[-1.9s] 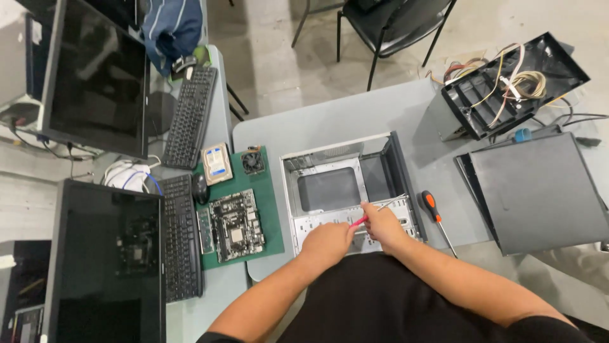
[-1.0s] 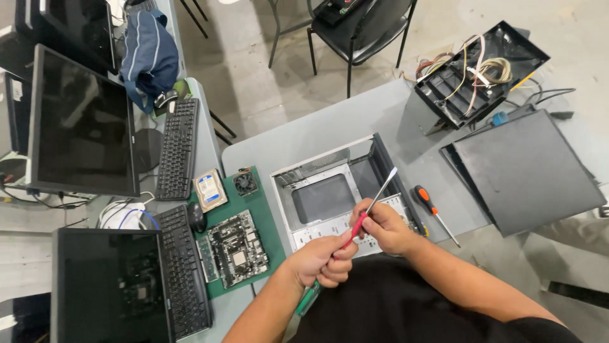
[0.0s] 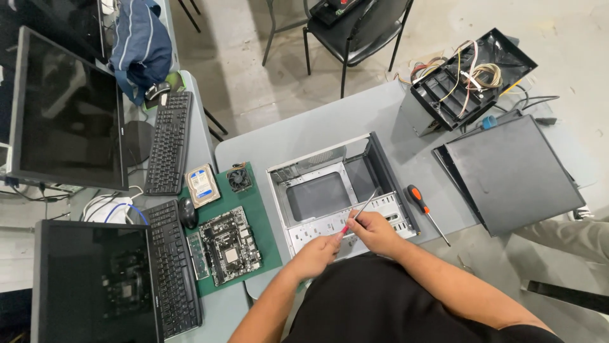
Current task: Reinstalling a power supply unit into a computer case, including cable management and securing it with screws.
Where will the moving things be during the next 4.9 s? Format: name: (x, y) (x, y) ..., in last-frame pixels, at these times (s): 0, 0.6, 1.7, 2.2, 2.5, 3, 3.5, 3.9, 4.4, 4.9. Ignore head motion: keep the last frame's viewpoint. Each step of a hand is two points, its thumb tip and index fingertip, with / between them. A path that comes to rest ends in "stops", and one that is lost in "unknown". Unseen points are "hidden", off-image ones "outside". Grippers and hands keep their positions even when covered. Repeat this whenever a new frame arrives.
long green-handled screwdriver: (344, 232) (344, 233) (344, 237) (344, 239) (344, 238) (287, 210) (254, 206) (252, 219) (266, 229) (365, 207)
coiled red SATA cable: (345, 229) (347, 230) (384, 180) (392, 174) (463, 144) (448, 184) (371, 219) (302, 252) (340, 233) (433, 209)
left hand: (340, 232)/(332, 259) (346, 236)/(336, 257) (340, 233)/(347, 244) (341, 242)/(346, 256) (340, 242)/(342, 256) (283, 205)/(295, 206) (258, 208)/(266, 204) (254, 227)/(255, 220) (243, 227)/(249, 239) (304, 204)/(307, 203)
right hand: (347, 218)/(351, 230) (350, 218)/(352, 232) (390, 166)/(383, 178) (375, 180)/(373, 198) (448, 138)/(437, 151) (439, 188)/(433, 189) (367, 223)/(368, 232) (288, 258)/(282, 250) (326, 230)/(321, 226) (429, 191)/(419, 220)

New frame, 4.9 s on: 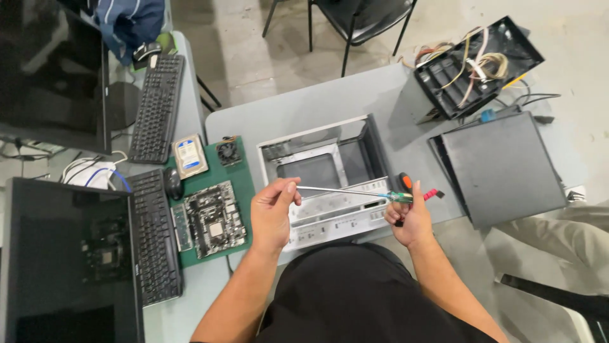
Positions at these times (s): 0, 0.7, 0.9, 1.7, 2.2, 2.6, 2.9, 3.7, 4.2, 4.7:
long green-handled screwdriver: (354, 192) (372, 182) (360, 185) (290, 195) (298, 202) (345, 192) (350, 190) (353, 191) (341, 196) (325, 192)
coiled red SATA cable: (422, 200) (445, 175) (437, 170) (363, 198) (373, 199) (418, 188) (420, 182) (420, 186) (414, 182) (388, 187)
left hand: (292, 184)/(295, 183) (310, 193)/(314, 190) (299, 196)/(307, 197) (298, 189)/(303, 190) (300, 199)/(304, 196) (293, 197)/(296, 194) (288, 200)/(299, 195) (291, 200)/(297, 194) stops
right hand: (420, 182)/(407, 210) (429, 171)/(424, 165) (422, 162)/(417, 168) (353, 189)/(344, 185) (362, 191)/(353, 188) (409, 177)/(399, 178) (409, 176)/(403, 171) (406, 185)/(406, 177) (400, 179)/(397, 185) (381, 179)/(376, 178)

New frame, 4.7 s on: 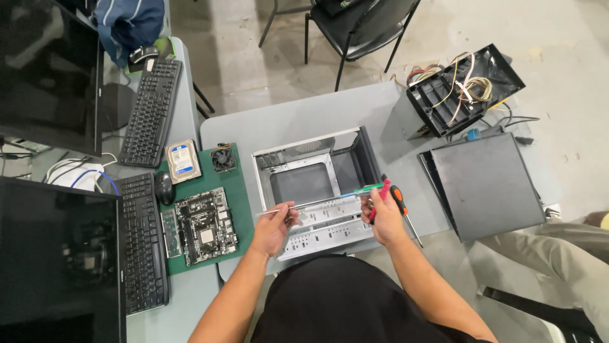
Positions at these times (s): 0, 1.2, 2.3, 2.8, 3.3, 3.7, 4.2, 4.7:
long green-handled screwdriver: (319, 201) (341, 204) (300, 209) (303, 206) (335, 195) (292, 213) (246, 183) (221, 187)
coiled red SATA cable: (380, 198) (412, 200) (362, 203) (373, 200) (400, 193) (361, 197) (317, 217) (318, 218)
left hand: (287, 207)/(293, 203) (299, 209)/(303, 206) (299, 207)/(305, 205) (299, 206)/(303, 203) (284, 198)/(301, 193) (300, 205)/(315, 204) (287, 192)/(305, 200) (241, 217)/(242, 212)
right hand: (373, 190)/(368, 189) (397, 192)/(398, 198) (350, 200)/(352, 193) (365, 189)/(363, 198) (390, 194)/(385, 182) (353, 198)/(349, 188) (307, 210)/(301, 221) (306, 214)/(301, 218)

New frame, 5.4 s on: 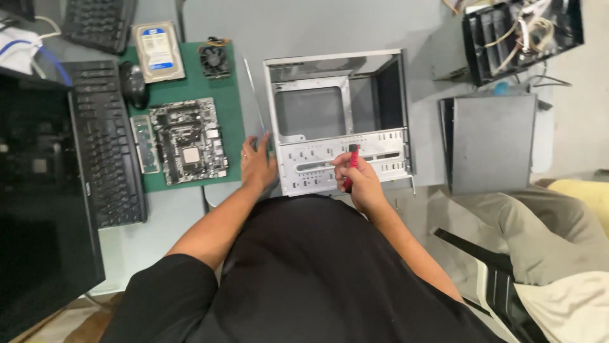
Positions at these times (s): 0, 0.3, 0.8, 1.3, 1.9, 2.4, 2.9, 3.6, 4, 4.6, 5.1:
coiled red SATA cable: (352, 168) (407, 147) (414, 134) (416, 141) (336, 156) (332, 146) (330, 112) (332, 119) (347, 132) (359, 154) (426, 141)
left hand: (272, 158)/(267, 136) (274, 158)/(268, 150) (253, 157)/(248, 148) (254, 149)/(244, 143) (339, 166)/(337, 162) (340, 140)/(342, 136) (323, 95)/(333, 88) (334, 103)/(352, 95) (357, 129)/(370, 106) (377, 143)/(386, 142) (340, 154)/(328, 138)
right hand: (340, 168)/(335, 162) (397, 147)/(399, 136) (407, 136)/(413, 133) (414, 140)/(420, 134) (344, 159)/(341, 155) (336, 155)/(328, 157) (346, 144)/(344, 140) (352, 148)/(347, 157) (346, 152)/(336, 162) (360, 164)/(358, 174) (442, 148)/(436, 145)

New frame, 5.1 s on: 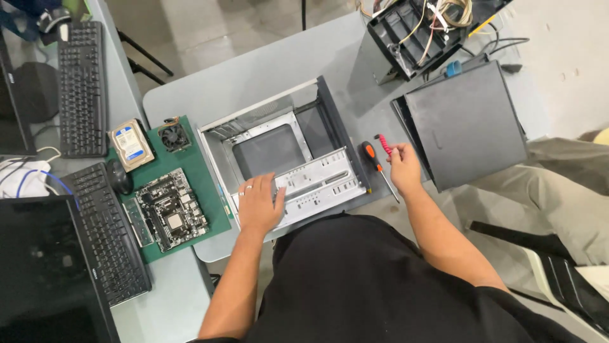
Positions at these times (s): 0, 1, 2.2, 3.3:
long green-handled screwdriver: (214, 176) (214, 176) (199, 174) (186, 188)
coiled red SATA cable: (386, 146) (379, 131) (379, 131) hidden
left hand: (285, 190)/(273, 177) (281, 171)/(277, 183) (189, 188)/(201, 188) (155, 234)/(150, 237)
right hand: (396, 150)/(390, 149) (375, 148)/(367, 153) (300, 196)/(292, 177) (287, 200)/(281, 182)

